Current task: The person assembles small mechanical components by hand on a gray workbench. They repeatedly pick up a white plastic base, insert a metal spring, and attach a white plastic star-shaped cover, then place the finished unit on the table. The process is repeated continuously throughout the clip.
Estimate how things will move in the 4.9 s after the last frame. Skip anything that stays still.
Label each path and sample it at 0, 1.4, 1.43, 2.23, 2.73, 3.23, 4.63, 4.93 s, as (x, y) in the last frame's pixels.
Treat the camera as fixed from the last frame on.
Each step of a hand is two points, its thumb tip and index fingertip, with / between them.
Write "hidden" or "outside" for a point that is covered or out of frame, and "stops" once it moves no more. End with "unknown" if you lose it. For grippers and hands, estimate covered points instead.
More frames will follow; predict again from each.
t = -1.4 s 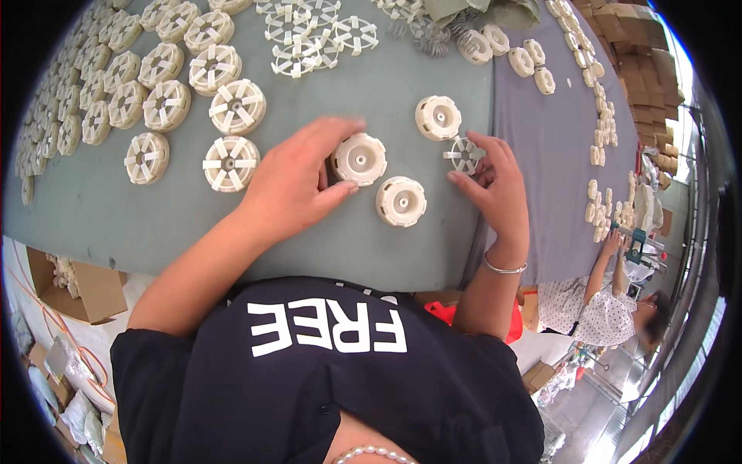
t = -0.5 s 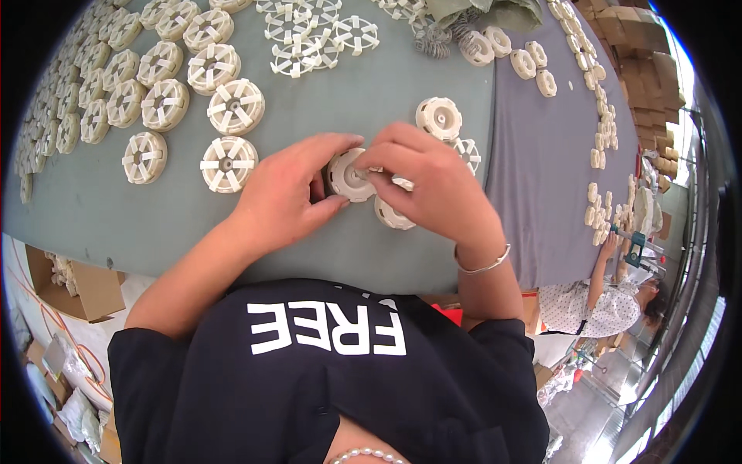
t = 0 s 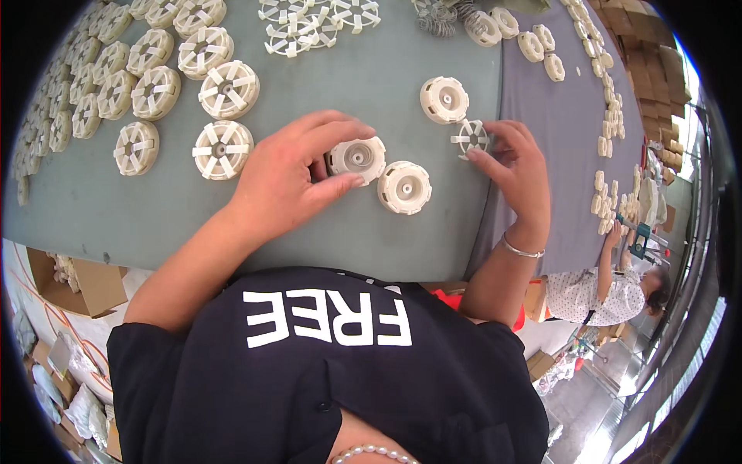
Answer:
white round plastic base: (357, 159) (350, 159) (350, 158) (341, 172) (226, 98) stops
white star-shaped cover: (471, 139) (434, 146) (425, 147) (342, 172) (226, 96) stops
tangled metal springs: hidden hidden hidden hidden hidden (437, 32) (356, 106) (385, 150)
left hand: (347, 187)/(366, 127) (339, 177)/(359, 130) (339, 177)/(359, 131) (326, 191)/(350, 137) (275, 150)/(282, 97) (331, 140)/(339, 99) (348, 124)/(358, 85) (366, 147)/(371, 148)
right hand: (471, 156)/(485, 122) (428, 174)/(444, 122) (422, 175)/(438, 122) (381, 171)/(390, 122) (351, 43)/(366, 11) (427, 41)/(448, 20) (372, 128)/(378, 120) (396, 163)/(409, 157)

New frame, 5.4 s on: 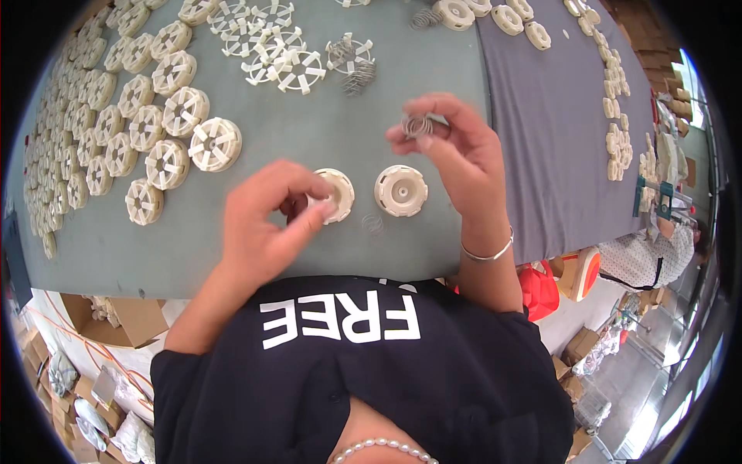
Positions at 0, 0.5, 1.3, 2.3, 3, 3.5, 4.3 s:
white round plastic base: outside outside outside outside (469, 95) (472, 104) (472, 104)
white star-shaped cover: (349, 53) (349, 53) (399, 68) (383, 101) stops
tangled metal springs: (358, 79) (358, 79) (393, 91) (385, 133) stops
tangled metal springs: hidden hidden hidden (485, 47) (469, 115) (423, 199) (379, 150)
metal coil spring: (372, 223) (361, 219) (327, 193) (319, 185) stops
left hand: (324, 206)/(321, 183) (352, 237)/(361, 205) (322, 201)/(333, 176) (326, 222)/(324, 170) (317, 196)/(310, 140) (408, 217)/(415, 180) (380, 158)/(390, 139)
right hand: (414, 140)/(412, 113) (419, 194)/(425, 179) (406, 97)/(420, 83) (484, 44)/(487, 35) (467, 126)/(472, 100) (428, 221)/(441, 189) (492, 25)/(495, 15)

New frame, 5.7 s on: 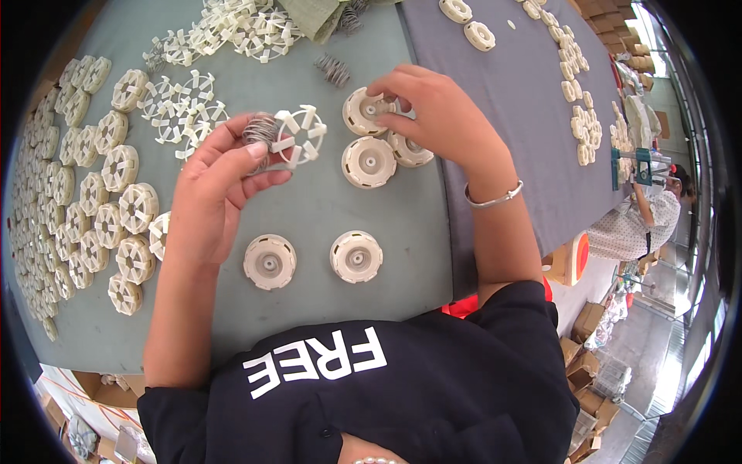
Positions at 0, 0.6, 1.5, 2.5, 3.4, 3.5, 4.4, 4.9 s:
white round plastic base: (270, 261) (270, 261) (270, 261) (273, 257) (269, 282) (242, 274) (137, 261) (137, 261)
white round plastic base: (356, 256) (356, 256) (356, 256) (356, 256) (356, 256) (356, 256) (310, 268) (312, 268)
white star-shaped cover: (298, 137) (356, 159) hidden (482, 129) (269, 282) (243, 273) (135, 261) (135, 261)
white star-shaped cover: (229, 149) (229, 149) (229, 149) (229, 149) (229, 149) (229, 149) (391, 234) (312, 269)
tangled metal springs: (261, 135) (270, 153) (318, 220) hidden hidden hidden hidden hidden
metal coil spring: (269, 263) (269, 263) hidden (277, 250) hidden hidden hidden hidden
left hand: (258, 149)/(269, 124) (262, 165)/(284, 132) (305, 198)/(326, 205) (285, 282)/(260, 226) (279, 298)/(259, 239) (248, 292)/(220, 238) (305, 298)/(296, 244) (302, 287)/(294, 240)
right hand: (381, 117)/(374, 94) (381, 148)/(377, 101) (406, 165)/(414, 154) (482, 144)/(492, 112) (291, 280)/(264, 237) (266, 216)/(255, 160) (402, 250)/(402, 212) (336, 285)/(310, 251)

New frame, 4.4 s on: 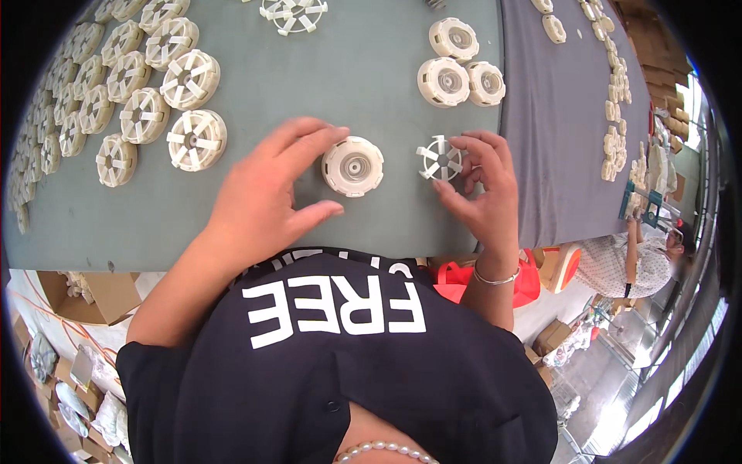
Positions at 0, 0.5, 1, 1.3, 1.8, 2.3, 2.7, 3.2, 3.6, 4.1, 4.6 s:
white round plastic base: (352, 166) (353, 168) (233, 138) (199, 112) stops
white round plastic base: (443, 82) (443, 82) (443, 82) (443, 82) (447, 80) (410, 139) (412, 135) (408, 139) (384, 189) stops
white round plastic base: (485, 84) (485, 84) (485, 84) (485, 84) (485, 84) (485, 84) (485, 84) (485, 84) (453, 88) (374, 111) (374, 111)
white star-shaped cover: (439, 160) (354, 168) (233, 137) (198, 112) stops
white star-shaped cover: (294, 9) (294, 9) (294, 9) (295, 43) (456, 176) (433, 152) (425, 139) (407, 138) (385, 190) stops
white star-shaped cover: hidden hidden hidden hidden hidden (359, 189) (359, 189) (359, 189) (359, 189) (322, 228) (296, 203)
left hand: (331, 203)/(343, 137) (332, 188)/(340, 134) (223, 148)/(215, 100) (286, 153)/(287, 126) (435, 104)/(433, 58) (365, 182)/(385, 113) (392, 163)/(388, 113) (379, 152)/(395, 112) (346, 98)/(345, 88) (305, 228)/(301, 210) (270, 210)/(266, 193)
right hand: (440, 183)/(453, 144) (368, 198)/(357, 148) (312, 74)/(315, 26) (306, 59)/(304, 33) (457, 192)/(469, 155) (432, 181)/(443, 130) (419, 171)/(429, 120) (379, 177)/(410, 130) (436, 115)/(462, 81) (384, 237)/(393, 215) (349, 241)/(340, 219)

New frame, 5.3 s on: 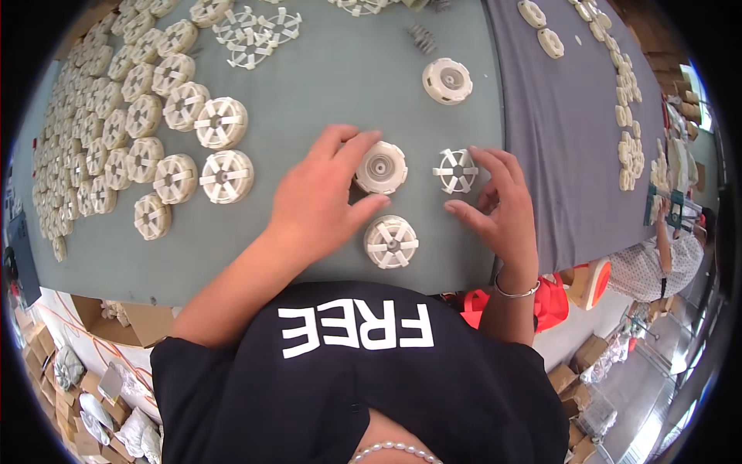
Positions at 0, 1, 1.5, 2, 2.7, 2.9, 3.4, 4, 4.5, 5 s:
white round plastic base: (379, 168) (380, 167) (376, 156) (235, 138) (207, 120) stops
white round plastic base: (446, 81) (446, 81) (446, 81) (395, 105) (334, 153) (334, 153) (329, 142) (333, 171) stops
white star-shaped cover: (456, 171) (383, 167) (376, 156) (234, 136) (205, 119) stops
white star-shaped cover: hidden hidden hidden hidden hidden hidden (448, 98) (463, 122) (395, 143) (341, 169)
left hand: (376, 199)/(375, 132) (369, 178)/(370, 137) (368, 167)/(368, 121) (242, 168)/(223, 121) (242, 9)/outside (222, 23)/outside (342, 167)/(316, 111) (331, 204)/(323, 141) (335, 186)/(340, 149) (327, 183)/(316, 140)
right hand: (458, 196)/(473, 151) (388, 195)/(385, 148) (376, 186)/(384, 136) (399, 118)/(400, 82) (260, 2)/outside (274, 9)/outside (469, 106)/(463, 83) (458, 148)/(460, 99) (394, 177)/(394, 114) (357, 195)/(329, 149)

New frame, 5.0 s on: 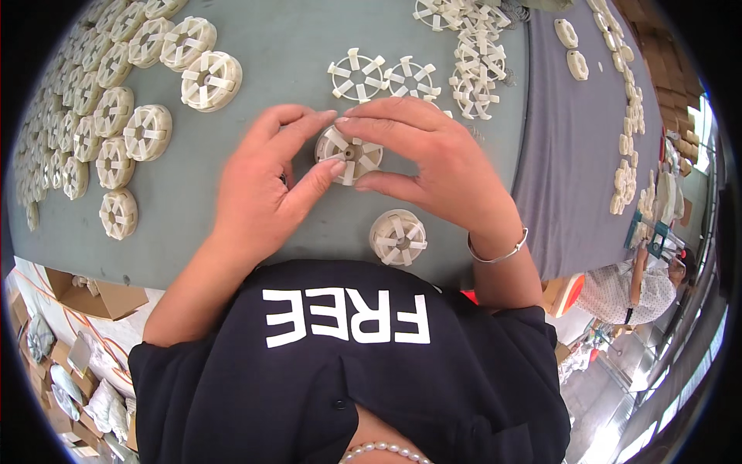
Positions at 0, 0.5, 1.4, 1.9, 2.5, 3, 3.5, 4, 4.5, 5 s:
white round plastic base: (347, 152) (338, 137) (242, 45) stops
white round plastic base: (577, 65) (577, 65) (562, 59) (370, 213) (360, 206) (361, 202) (359, 204) (362, 195) (361, 197) (350, 188)
white round plastic base: (566, 34) (566, 34) (554, 49) (430, 227) (424, 221) (418, 216) (418, 216) (418, 216) (418, 216) hidden
white star-shaped cover: (350, 153) (338, 137) (243, 43) stops
white star-shaped cover: (412, 81) (412, 81) (412, 81) (412, 81) (412, 81) (412, 81) (412, 81) (480, 159) (450, 180) (357, 191)
metal coil spring: (446, 179) (446, 179) (446, 179) (446, 179) (364, 207) (360, 204) (360, 204) (361, 194) (362, 197) hidden
metal coil spring: hidden hidden (473, 132) (473, 132) (473, 132) (449, 186) (420, 219) (420, 219) (420, 219) hidden
left hand: (334, 167)/(328, 116) (256, 152)/(262, 108) (239, 74)/(247, 30) (365, 251)/(385, 182) (358, 240)/(373, 173) (349, 226)/(370, 182) (355, 239)/(369, 171) (354, 229)/(373, 164) (350, 221)/(340, 161) (343, 202)/(352, 148)
right hand: (366, 184)/(345, 130) (435, 197)/(439, 145) (544, 54)/(560, 45) (422, 222)/(435, 191) (379, 230)/(385, 222) (442, 206)/(447, 193) (425, 152)/(432, 127) (483, 161)/(500, 134) (446, 206)/(460, 152) (367, 218)/(365, 168)

